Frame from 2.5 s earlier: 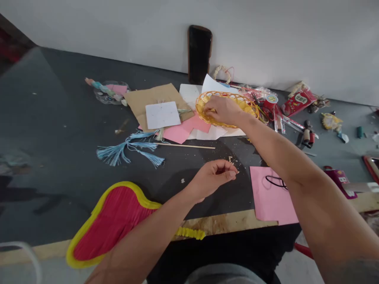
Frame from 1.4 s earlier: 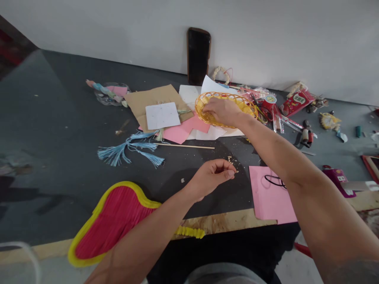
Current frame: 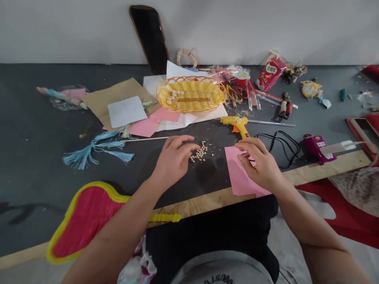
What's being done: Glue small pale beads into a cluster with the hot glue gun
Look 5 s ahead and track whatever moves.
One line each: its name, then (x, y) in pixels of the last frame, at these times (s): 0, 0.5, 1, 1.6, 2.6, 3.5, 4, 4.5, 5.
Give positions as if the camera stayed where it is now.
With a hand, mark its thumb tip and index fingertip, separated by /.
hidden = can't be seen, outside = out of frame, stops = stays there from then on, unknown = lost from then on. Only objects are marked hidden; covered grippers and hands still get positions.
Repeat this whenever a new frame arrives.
yellow hot glue gun: (237, 123) (237, 123) (237, 123) (238, 123) (252, 118) (238, 127) (232, 138) (228, 140) (228, 141)
left hand: (187, 152)/(197, 149) (192, 156)/(193, 159) (192, 156)/(193, 159) (186, 151)/(193, 151) (187, 152)/(193, 153) (195, 148)/(196, 150) (194, 141)/(190, 141) (195, 143)/(191, 141) (196, 143)/(192, 142)
right hand: (242, 155)/(233, 146) (254, 165)/(245, 161) (269, 147)/(260, 143) (243, 132)/(249, 137) (246, 125)/(239, 124) (237, 131)/(228, 136) (235, 143)/(226, 153) (231, 147)/(224, 158) (231, 147)/(224, 158)

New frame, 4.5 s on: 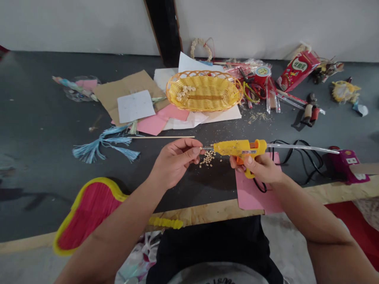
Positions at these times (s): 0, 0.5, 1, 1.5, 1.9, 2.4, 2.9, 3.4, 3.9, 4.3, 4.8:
yellow hot glue gun: (242, 150) (241, 150) (241, 150) (241, 151) (241, 151) (241, 151) (240, 152) (240, 151) (246, 145) (263, 130) (259, 132)
right hand: (245, 158)/(234, 168) (245, 158)/(234, 168) (245, 159)/(236, 169) (244, 158)/(239, 169) (244, 159)/(240, 170) (244, 158)/(240, 169) (244, 160)/(240, 171) (245, 160)/(238, 170) (257, 147)/(243, 159) (263, 123)/(261, 134) (249, 148)/(245, 146)

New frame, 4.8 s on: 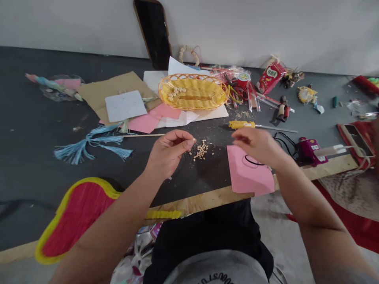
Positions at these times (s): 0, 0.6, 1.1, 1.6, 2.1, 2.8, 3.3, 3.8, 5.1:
small pale bead: (194, 140) (198, 145) (202, 150) stops
small pale bead: hidden (208, 141) (204, 149) (204, 151) (205, 149) (205, 151) stops
left hand: (198, 142)/(191, 138) (201, 147)/(192, 142) (204, 150)/(195, 144) (205, 151)/(196, 144) (204, 151)/(196, 144) (206, 153)/(197, 146) (204, 151)/(196, 143) stops
right hand: (236, 141)/(233, 139) (210, 142)/(209, 146) (208, 147)/(205, 149) (206, 148)/(203, 152) (207, 150)/(204, 149) (208, 150)/(204, 154) (205, 154)/(201, 150) (205, 154)/(202, 151) (205, 155)/(200, 154)

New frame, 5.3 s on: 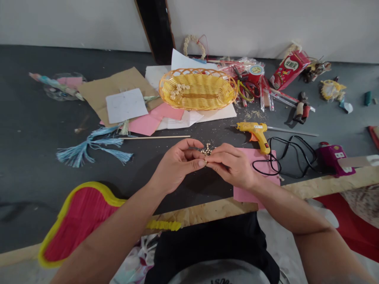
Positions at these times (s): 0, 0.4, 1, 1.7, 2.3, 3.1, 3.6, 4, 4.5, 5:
small pale bead: (205, 161) (217, 151) (222, 145) (213, 153) (208, 160) (214, 153) stops
small pale bead: (207, 161) (217, 149) (222, 143) (214, 151) (209, 159) (214, 152) stops
left hand: (208, 162)/(202, 148) (206, 155)/(201, 146) (196, 144)/(193, 158) (208, 158)/(210, 153) (211, 161)/(205, 166) (205, 156)/(208, 155) (197, 150)/(192, 170) (208, 163)/(198, 163) (208, 161)/(203, 158) (207, 160)/(202, 154)
right hand: (208, 164)/(203, 163) (218, 153)/(215, 152) (222, 147)/(220, 146) (214, 155)/(213, 154) (209, 163)/(207, 161) (214, 155)/(213, 154) stops

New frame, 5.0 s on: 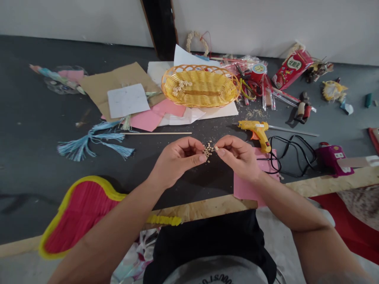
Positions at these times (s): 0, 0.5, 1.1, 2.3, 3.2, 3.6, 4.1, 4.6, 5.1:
small pale bead: (216, 149) (216, 148) (209, 155) (198, 144) (200, 158) (200, 151) (204, 147) (205, 149) (206, 150)
small pale bead: (217, 148) (216, 147) hidden (200, 144) (201, 156) (201, 149) (205, 147) (206, 149) (209, 153)
left hand: (209, 156)/(204, 150) (207, 151)/(206, 149) (212, 156)/(210, 156) (202, 147)/(203, 148) (204, 159)/(206, 162) (205, 152)/(206, 155) (207, 149)/(208, 148) (207, 152)/(208, 150) (208, 154)/(209, 155)
right hand: (217, 151)/(215, 150) (217, 150)/(214, 149) (212, 156)/(206, 154) (207, 157)/(205, 158) (221, 141)/(219, 142) (231, 135)/(229, 145) (223, 145)/(222, 153) (210, 154)/(210, 155) (220, 154)/(223, 163)

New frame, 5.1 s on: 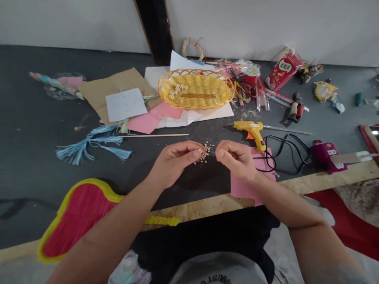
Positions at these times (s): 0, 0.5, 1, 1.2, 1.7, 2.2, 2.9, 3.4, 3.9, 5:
yellow hot glue gun: (251, 128) (251, 128) (251, 128) (251, 128) (251, 128) (251, 128) (251, 128) (274, 111) (225, 137) (225, 138)
small pale bead: (201, 150) (205, 158) (205, 156) (204, 156) (204, 158) (189, 142) (190, 144) (185, 146) (180, 139) (184, 143)
small pale bead: (204, 153) (206, 158) hidden hidden hidden (190, 141) (190, 143) (185, 145) (181, 138) (186, 142)
left hand: (204, 153)/(204, 155) (207, 160)/(206, 162) (205, 157)/(206, 159) (206, 156)/(206, 159) (207, 158)/(207, 159) (193, 143)/(190, 141) (193, 148)/(188, 141) (187, 147)/(184, 142) (182, 140)/(179, 138) (186, 144)/(182, 141)
right hand: (215, 153)/(219, 162) (208, 160)/(203, 158) (208, 158)/(202, 155) (207, 159)/(200, 155) (206, 161)/(201, 158) (219, 143)/(213, 141) (254, 140)/(258, 137) (261, 135)/(262, 125) (236, 147)/(230, 139) (234, 149)/(228, 142)

